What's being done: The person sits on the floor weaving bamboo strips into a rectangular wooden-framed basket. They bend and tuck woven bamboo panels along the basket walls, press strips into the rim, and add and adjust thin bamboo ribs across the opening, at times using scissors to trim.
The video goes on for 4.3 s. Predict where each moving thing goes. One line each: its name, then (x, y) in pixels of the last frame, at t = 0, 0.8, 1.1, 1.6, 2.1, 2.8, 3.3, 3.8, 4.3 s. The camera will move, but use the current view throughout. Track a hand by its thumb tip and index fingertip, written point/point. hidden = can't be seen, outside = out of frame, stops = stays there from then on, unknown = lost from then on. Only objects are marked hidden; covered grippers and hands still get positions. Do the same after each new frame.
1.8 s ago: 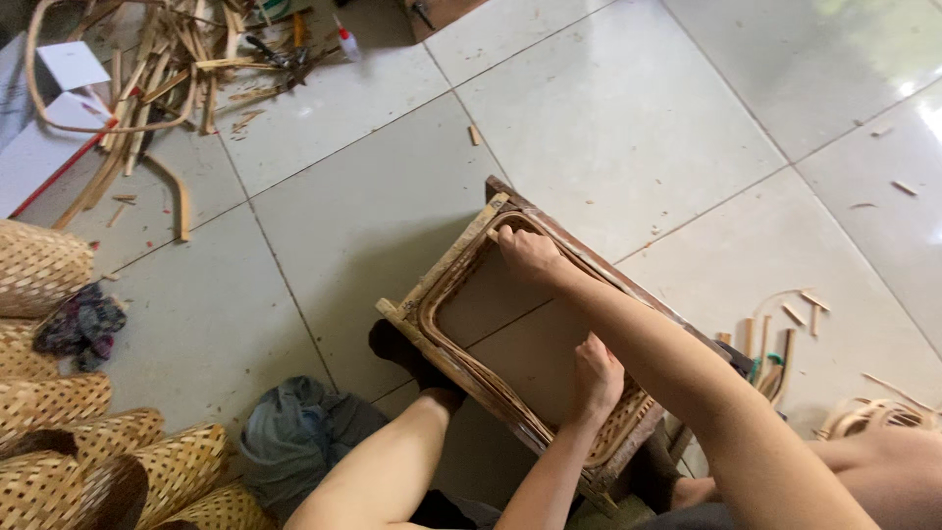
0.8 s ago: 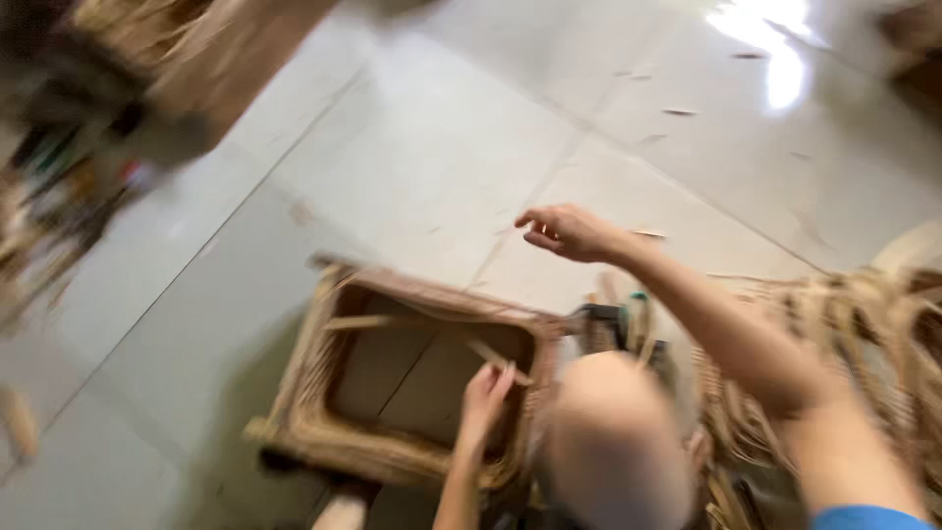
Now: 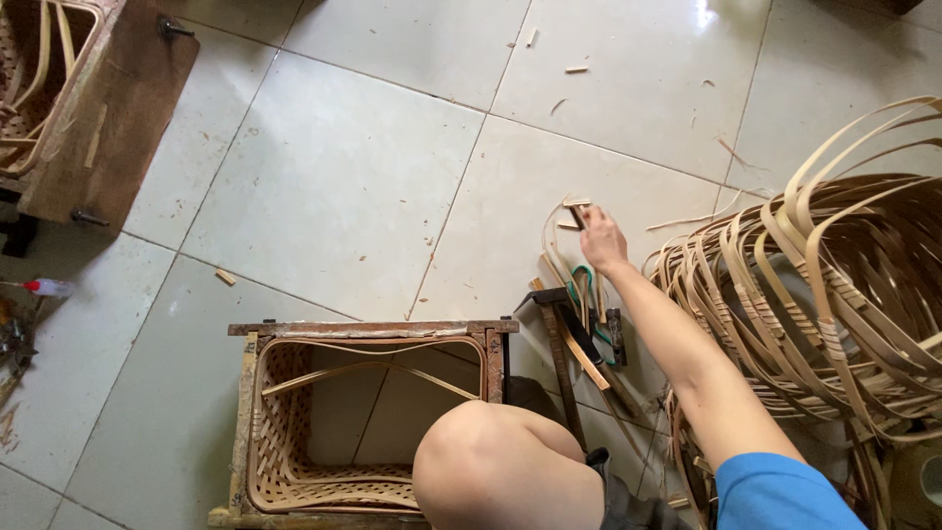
woven basket in wooden frame: (371, 424) (371, 424) (371, 424) (371, 424) (371, 424) (371, 424) (371, 424) (372, 391) (334, 347)
long bamboo rib: hidden (564, 277) (543, 234) (409, 382) (383, 365) (387, 380) (387, 347) (374, 317) (374, 317)
left hand: (462, 465)/(455, 464) (475, 446)/(465, 437) (458, 399)/(447, 377) (445, 390)/(445, 377) (453, 385)/(452, 375) (423, 378)/(399, 367) (419, 351)/(423, 348) (131, 452)/(127, 441) (366, 432)/(346, 380)
right hand: (576, 224)/(581, 212) (562, 285)/(573, 276) (509, 171)/(511, 179) (214, 392)/(228, 378) (268, 374)/(282, 358) (299, 381)/(292, 372) (392, 379)/(379, 361) (474, 464)/(447, 436) (442, 246)/(424, 225)

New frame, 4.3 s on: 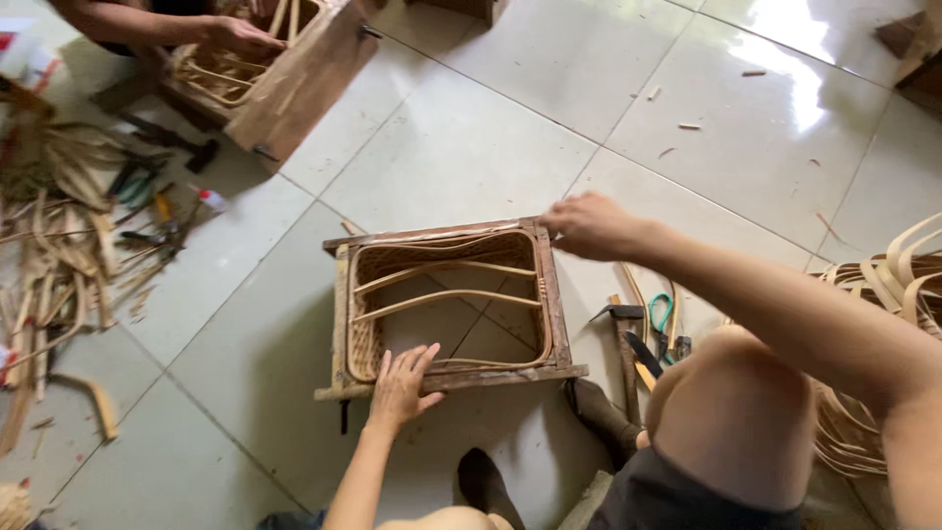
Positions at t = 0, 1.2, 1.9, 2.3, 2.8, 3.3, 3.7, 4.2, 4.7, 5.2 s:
woven basket in wooden frame: (446, 306) (472, 318) (476, 307) (477, 308) (473, 308) (479, 294) (481, 293) (487, 294) (489, 295) (481, 299)
hammer with wooden handle: (629, 361) (638, 290) (570, 241) (613, 278) (644, 339) (463, 258) (429, 269) (450, 310) (465, 318) (455, 274)
left hand: (437, 400)/(435, 346) (513, 397)/(500, 360) (523, 385)/(508, 352) (522, 388)/(508, 353) (524, 386)/(511, 351) (529, 379)/(511, 343) (530, 375)/(513, 342) (534, 377)/(518, 338) (536, 374)/(514, 333) (528, 382)/(511, 346)
right hand: (556, 247)/(544, 226) (614, 279)/(621, 269) (554, 236)/(553, 209) (597, 279)/(595, 251) (630, 348)/(627, 328) (445, 270)/(427, 247) (409, 284)/(387, 257) (433, 347)/(399, 323) (453, 365)/(408, 357) (436, 307)/(410, 284)

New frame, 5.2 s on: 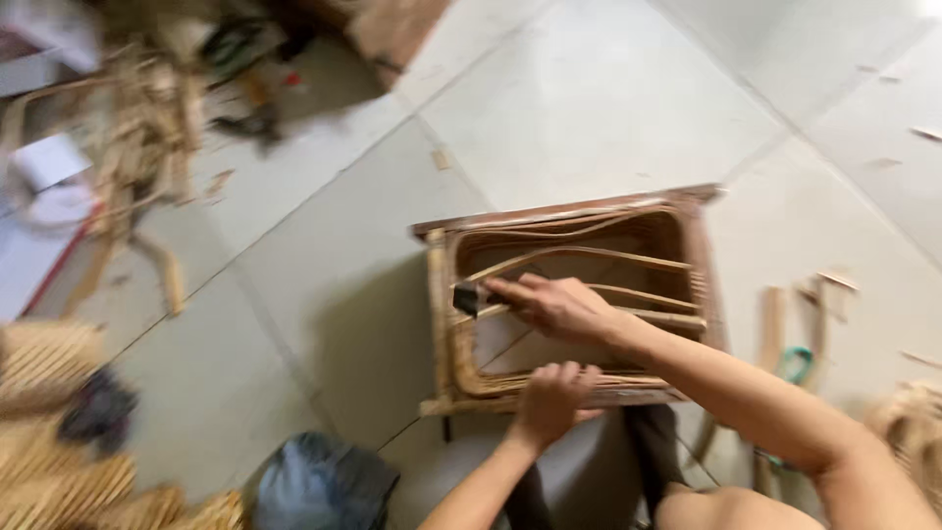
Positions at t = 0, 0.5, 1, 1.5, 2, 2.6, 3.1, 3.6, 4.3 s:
woven basket in wooden frame: (571, 306) (548, 333) (548, 340) (558, 338) (559, 333) (564, 323) stops
long bamboo rib: (574, 249) (574, 249) (574, 249) (574, 249) (574, 249) (574, 249) (574, 249) (566, 292) (569, 260)
short pale bamboo rib: hidden hidden (768, 312) (817, 305) (652, 342) (651, 343) (647, 344) (644, 315) (644, 315)
hammer with wooden handle: (567, 308) (822, 331) (832, 344) stops
left hand: (598, 415)/(591, 372) (585, 434)/(587, 389) (606, 449)/(596, 405) (612, 440)/(604, 406) (617, 440)/(607, 404) (613, 334)/(593, 304) (576, 255)/(572, 245) (488, 282)/(469, 259) (456, 338)/(426, 315)
right hand: (520, 313)/(496, 278) (802, 309)/(828, 293) (760, 313)/(777, 310) (812, 243)/(809, 234) (642, 245)/(631, 252) (622, 254)/(623, 265) (610, 263)/(616, 270) (564, 279)/(564, 268) (453, 333)/(470, 315)

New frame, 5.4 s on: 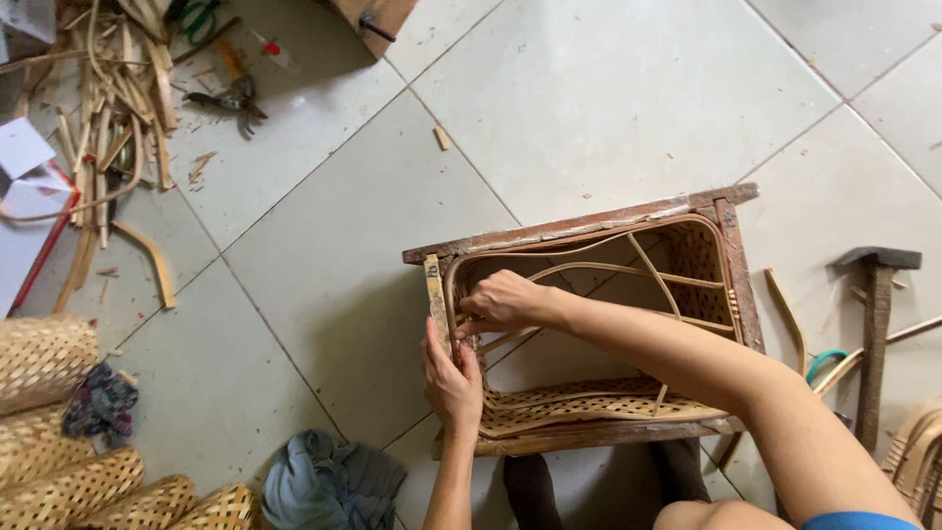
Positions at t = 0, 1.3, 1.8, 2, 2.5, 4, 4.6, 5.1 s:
woven basket in wooden frame: (592, 327) (558, 340) (572, 346) (583, 338) (591, 338) (587, 334) (584, 330) (579, 326)
short dark-backed bamboo rib: (876, 347) (876, 347) (876, 355) (906, 344) (724, 350) (650, 360) (634, 346) (644, 348)
left hand: (464, 343)/(427, 318) (471, 377)/(447, 348) (584, 464)/(580, 419) (589, 460)/(585, 416) (606, 452)/(593, 417) (608, 458)/(592, 420) (590, 316)/(579, 300) (577, 253)/(577, 240)
right hand: (460, 338)/(488, 314) (546, 315)/(542, 278) (911, 314)/outside outside (753, 234)/(735, 219) (654, 246)/(645, 261) (599, 252)/(605, 256) (614, 260)/(619, 258)

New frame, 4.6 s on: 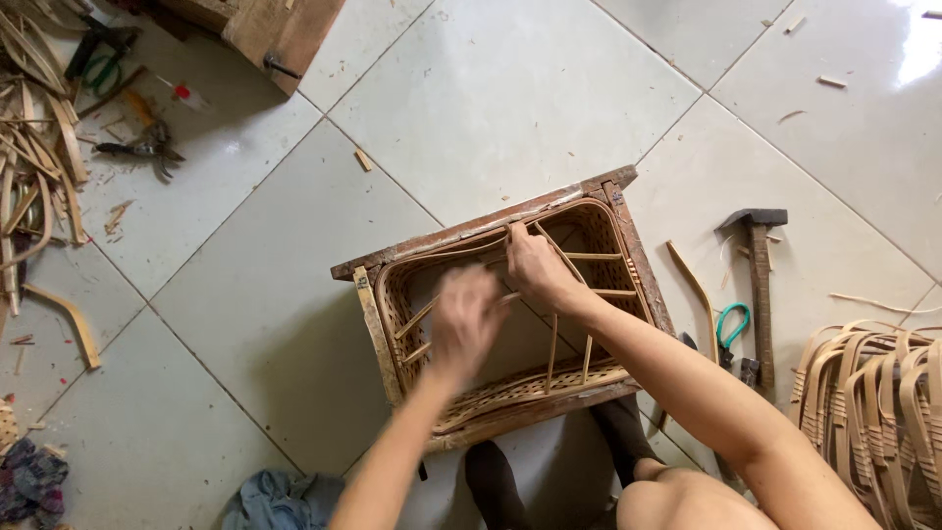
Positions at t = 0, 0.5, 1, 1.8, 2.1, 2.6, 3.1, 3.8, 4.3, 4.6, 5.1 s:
woven basket in wooden frame: (508, 312) (505, 311) (499, 316) (491, 334) (493, 327) (506, 320) (494, 327) (499, 322) (504, 318) stops
short dark-backed bamboo rib: (555, 321) (564, 321) (564, 269) hidden hidden hidden hidden hidden hidden hidden hidden
curved bamboo strip: (702, 297) (702, 297) (702, 297) (694, 309) (668, 297) stops
green-handled scissors: (729, 342) (729, 342) (729, 342) (729, 342) (739, 374) (725, 364) (728, 368) (823, 256) (682, 268) (604, 231) (583, 216)
left hand: (512, 299)/(499, 285) (495, 245)/(492, 233) (481, 256)/(478, 248) (470, 282)/(470, 258) (478, 285)/(472, 257) (474, 278)/(478, 249) (467, 291)/(472, 259) (474, 286)/(475, 254) stops
right hand: (511, 240)/(517, 243) (525, 245)/(530, 244) (544, 239)/(556, 236) (698, 311)/(698, 305) (724, 353)/(732, 338) (721, 339)/(707, 323) (708, 340)/(692, 324) (822, 267)/(827, 265) (642, 279)/(634, 268) (588, 249)/(599, 205) (565, 234)/(575, 192)

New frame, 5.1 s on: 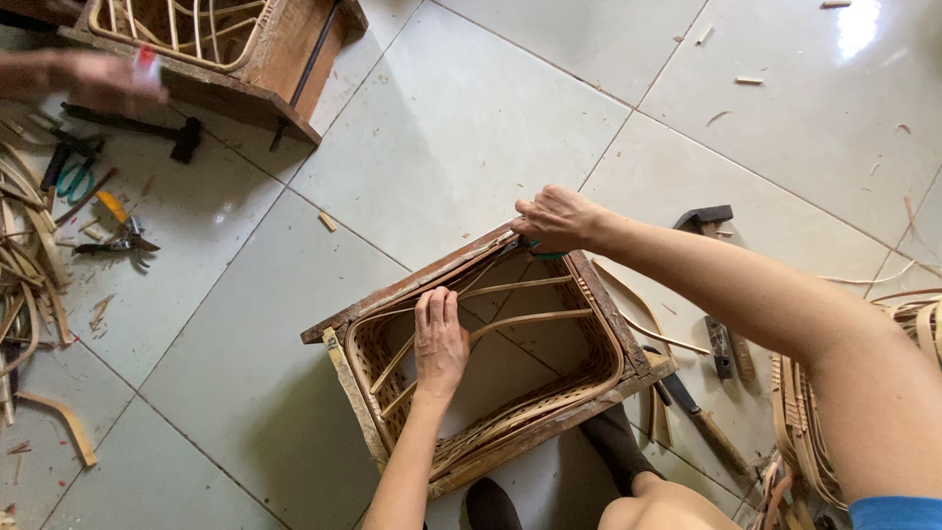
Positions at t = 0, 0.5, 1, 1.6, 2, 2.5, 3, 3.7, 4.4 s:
green-handled scissors: (530, 243) (530, 243) (520, 249) (509, 256) (517, 248) (518, 255) (508, 259) (502, 262) (495, 267)
right hand: (530, 258)/(532, 217) (529, 244)/(534, 218) (524, 258)/(522, 226) (513, 264)/(501, 231) (523, 252)/(515, 223) (511, 245)/(515, 229) (503, 247)/(508, 236) (498, 250)/(500, 240) (488, 258)/(493, 245)

